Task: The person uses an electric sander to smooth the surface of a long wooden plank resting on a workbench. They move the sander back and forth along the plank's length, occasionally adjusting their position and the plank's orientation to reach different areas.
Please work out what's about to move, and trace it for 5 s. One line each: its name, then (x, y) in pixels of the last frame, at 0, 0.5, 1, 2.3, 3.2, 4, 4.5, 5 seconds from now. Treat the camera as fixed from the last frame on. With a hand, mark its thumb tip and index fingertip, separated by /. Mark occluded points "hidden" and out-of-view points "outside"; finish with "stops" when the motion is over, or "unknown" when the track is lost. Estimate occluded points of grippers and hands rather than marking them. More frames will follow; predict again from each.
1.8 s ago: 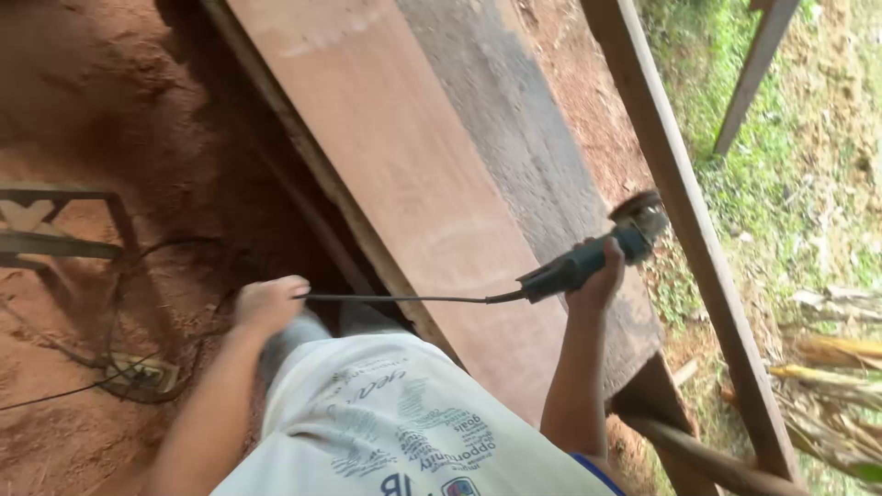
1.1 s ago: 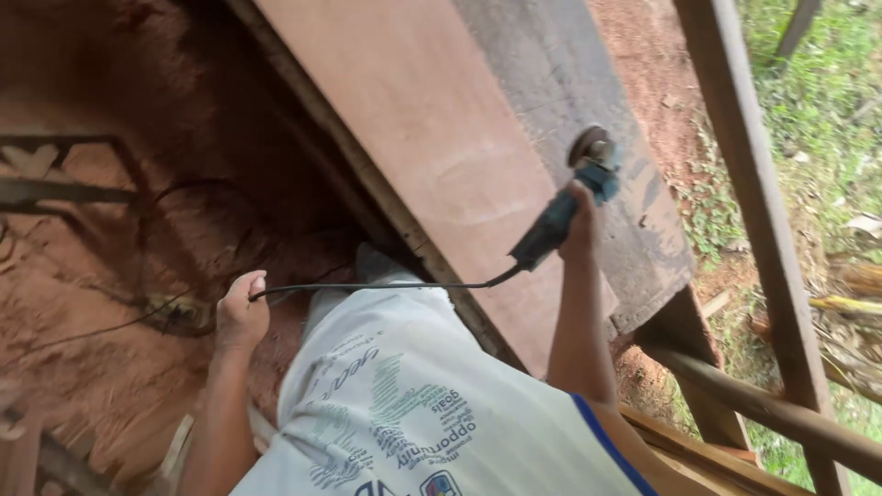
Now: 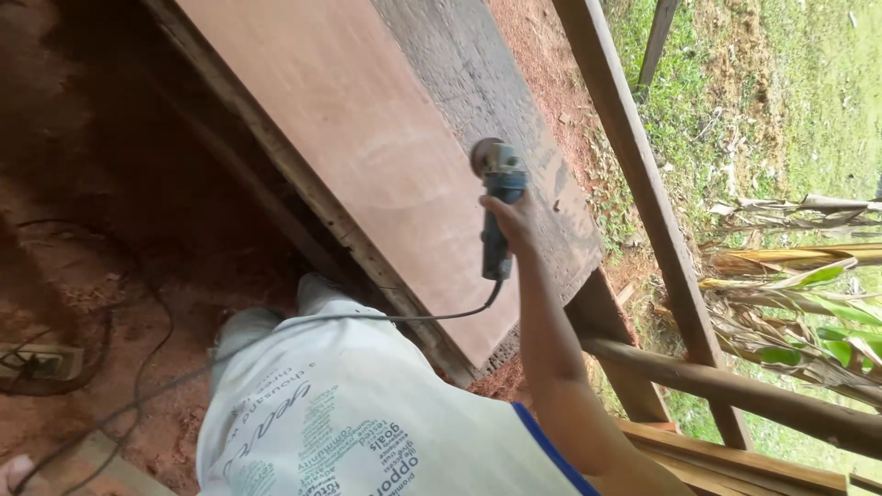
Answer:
blue-green electric disc sander: (500, 201) (460, 218) (432, 216) (384, 203) (424, 185) (345, 190) (345, 160) (396, 157)
left hand: (77, 445)/(68, 448) (89, 455)/(80, 464) (110, 471)/(109, 484) (137, 467)/(135, 476) (130, 469)/(129, 485) (153, 460)/(151, 465) (159, 466)/(163, 474) (154, 460)/(153, 466)
right hand: (484, 199)/(499, 189) (442, 212)/(456, 206) (412, 217)/(430, 199) (362, 210)/(383, 183) (403, 180)/(419, 169) (323, 204)/(344, 168) (321, 168)/(344, 142) (372, 157)/(388, 142)

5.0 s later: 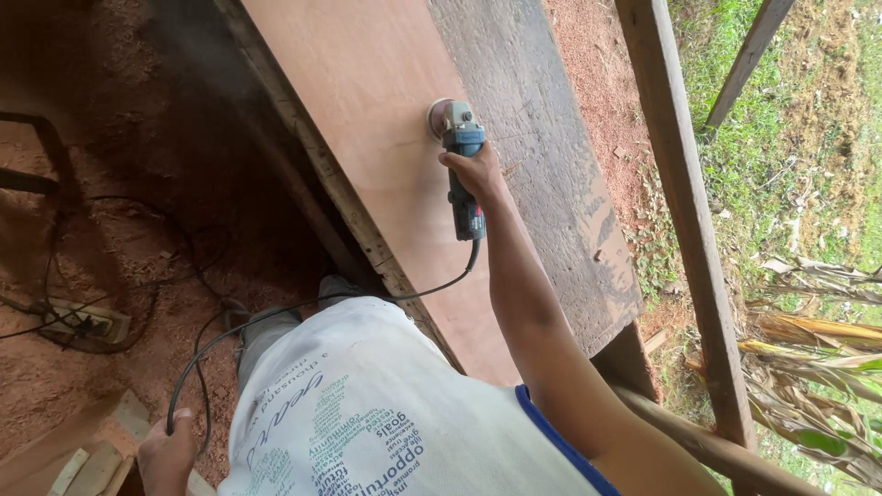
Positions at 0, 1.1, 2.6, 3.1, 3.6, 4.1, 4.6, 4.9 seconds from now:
blue-green electric disc sander: (463, 160) (460, 178) (692, 277) (755, 227) (533, 186) (142, 141) (135, 208) (378, 98)
black power cord: (243, 327) (237, 306) (247, 268) (275, 278) (258, 294) (247, 289) (233, 311) (245, 298)
left hand: (187, 409)/(184, 415) (175, 391)/(171, 401) (186, 352)/(187, 366) (207, 336)/(210, 346) (220, 344)/(219, 347) (230, 339)/(234, 347) (235, 358)/(236, 364) (233, 351)/(241, 360)
right hand: (442, 156)/(457, 145) (442, 177)/(462, 163) (654, 280)/(694, 238) (805, 229)/(829, 172) (511, 181)/(531, 162) (163, 208)/(148, 96) (162, 253)/(137, 167) (349, 113)/(363, 85)

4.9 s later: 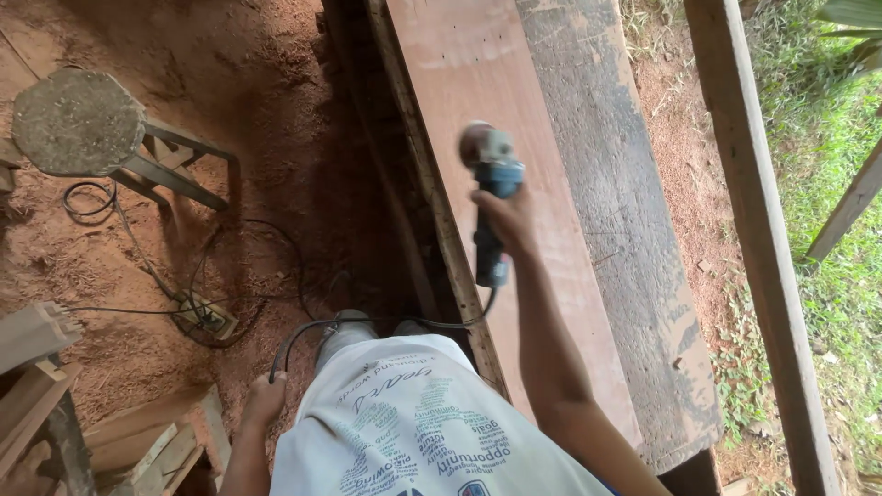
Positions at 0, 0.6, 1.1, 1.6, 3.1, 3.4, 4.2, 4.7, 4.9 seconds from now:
blue-green electric disc sander: (495, 193) (211, 276) (205, 202) (288, 196) (575, 226) (566, 216) (502, 210) (469, 198) (467, 192)
black power cord: (310, 325) (299, 348) (290, 367) (268, 329) (323, 289) (306, 300) (294, 307) (293, 308) (289, 313)
left hand: (284, 369)/(284, 381) (294, 330)/(280, 334) (284, 359)/(280, 363) (275, 345)/(274, 348) (271, 321)/(262, 328) (256, 334)/(247, 345) (243, 344)/(237, 354) (245, 349)/(243, 355) (237, 353)/(234, 359)
right hand: (472, 197)/(485, 182) (251, 349)/(218, 219) (206, 281)/(176, 167) (294, 206)/(269, 180) (562, 214)/(579, 213) (553, 203)/(572, 205) (488, 208)/(508, 197) (455, 201)/(478, 182) (454, 193)/(475, 178)

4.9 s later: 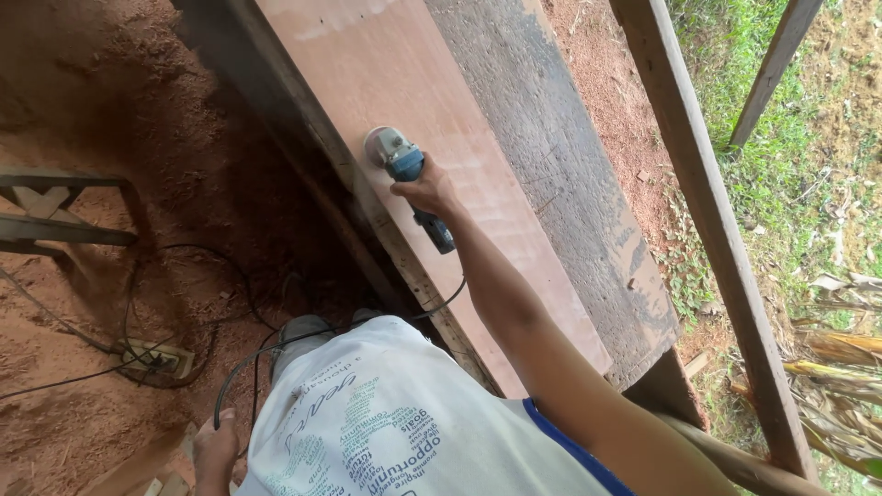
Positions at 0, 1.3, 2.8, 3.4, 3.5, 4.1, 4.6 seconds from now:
blue-green electric disc sander: (409, 179) (513, 187) (454, 179) (532, 203) (538, 209) (483, 246) (429, 222)
black power cord: (269, 349) (274, 348) (275, 336) (286, 325) (284, 324) (278, 314) (259, 335)
left hand: (230, 410)/(230, 412) (235, 409)/(235, 419) (234, 400)/(236, 404) (239, 390)/(239, 393) (236, 390)/(236, 393) (232, 371)/(230, 375) (218, 398)/(217, 398)
right hand: (395, 188)/(414, 157) (495, 184)/(511, 176) (435, 180)/(459, 163) (516, 196)/(531, 191) (522, 203)/(535, 199) (468, 248)/(493, 229) (415, 232)/(439, 201)

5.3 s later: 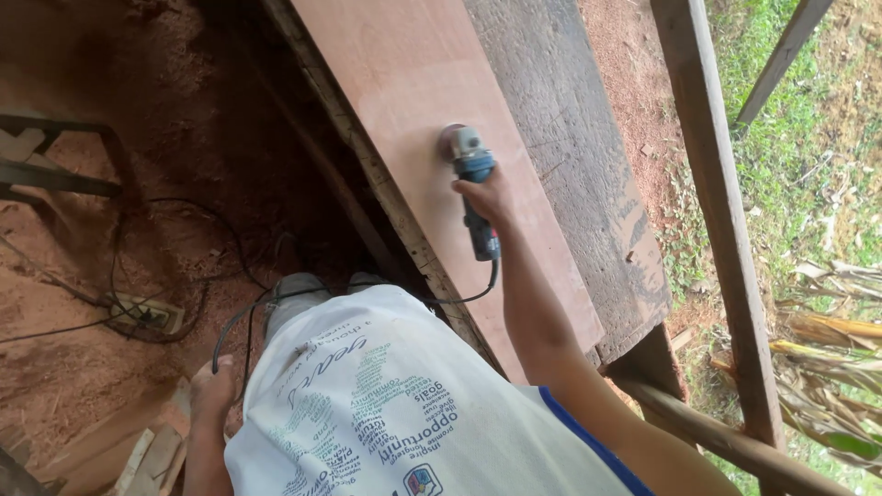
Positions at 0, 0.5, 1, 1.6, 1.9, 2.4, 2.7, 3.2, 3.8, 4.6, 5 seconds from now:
blue-green electric disc sander: (474, 182) (440, 191) (533, 195) (447, 184) (422, 177) (426, 140) (427, 125) (432, 107) (496, 81) (452, 119) (459, 113)
black power cord: (258, 300) (267, 301) (274, 309) (264, 315) (262, 320) (261, 316) (262, 297) (277, 290) (286, 261) (272, 243) (277, 262)
left hand: (228, 358)/(228, 358) (242, 356)/(240, 357) (248, 356)/(245, 359) (242, 368)/(240, 371) (237, 370)/(235, 371) (227, 370)/(226, 374) (216, 382)/(220, 390) (226, 361)/(229, 369) (227, 308)/(227, 314) (227, 304)/(225, 314) (231, 318)/(223, 325)
right hand: (457, 182)/(475, 167) (427, 200)/(445, 174) (518, 186)/(529, 181) (429, 192)/(450, 169) (403, 184)/(427, 158) (407, 144)/(430, 121) (406, 127)/(428, 106) (411, 109)/(434, 91) (478, 81)/(500, 69) (441, 131)/(459, 102) (445, 123)/(465, 98)

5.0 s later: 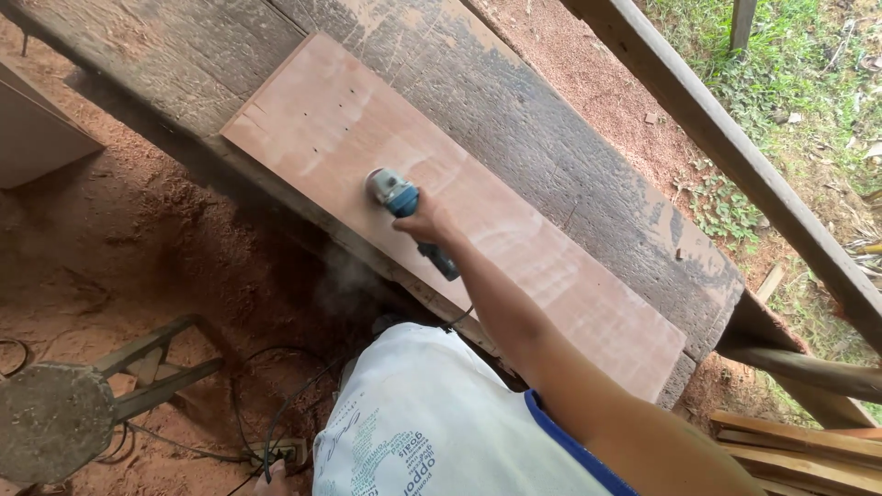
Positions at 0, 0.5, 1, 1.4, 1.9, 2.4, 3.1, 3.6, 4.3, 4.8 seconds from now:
blue-green electric disc sander: (408, 212) (470, 190) (493, 212) (397, 236) (390, 231) (465, 209) (408, 269) (360, 268) (402, 235) (344, 230)
black power cord: (306, 382) (315, 376) (308, 364) (291, 376) (291, 387) (286, 388) (274, 399) (279, 407) (289, 420) (291, 419)
left hand: (275, 449)/(272, 456) (280, 446)/(275, 454) (271, 434)/(272, 440) (261, 453)/(262, 458) (261, 462)/(263, 470) (252, 460)/(256, 466) (249, 470)/(252, 473) (256, 476)/(258, 477) (271, 495)/outside (284, 494)/outside
right hand: (395, 227)/(411, 196) (456, 193)/(470, 174) (477, 212)/(495, 197) (389, 250)/(407, 217) (376, 241)/(396, 211) (445, 210)/(461, 198) (390, 278)/(409, 252) (350, 278)/(366, 245) (378, 240)/(399, 222) (324, 241)/(345, 209)

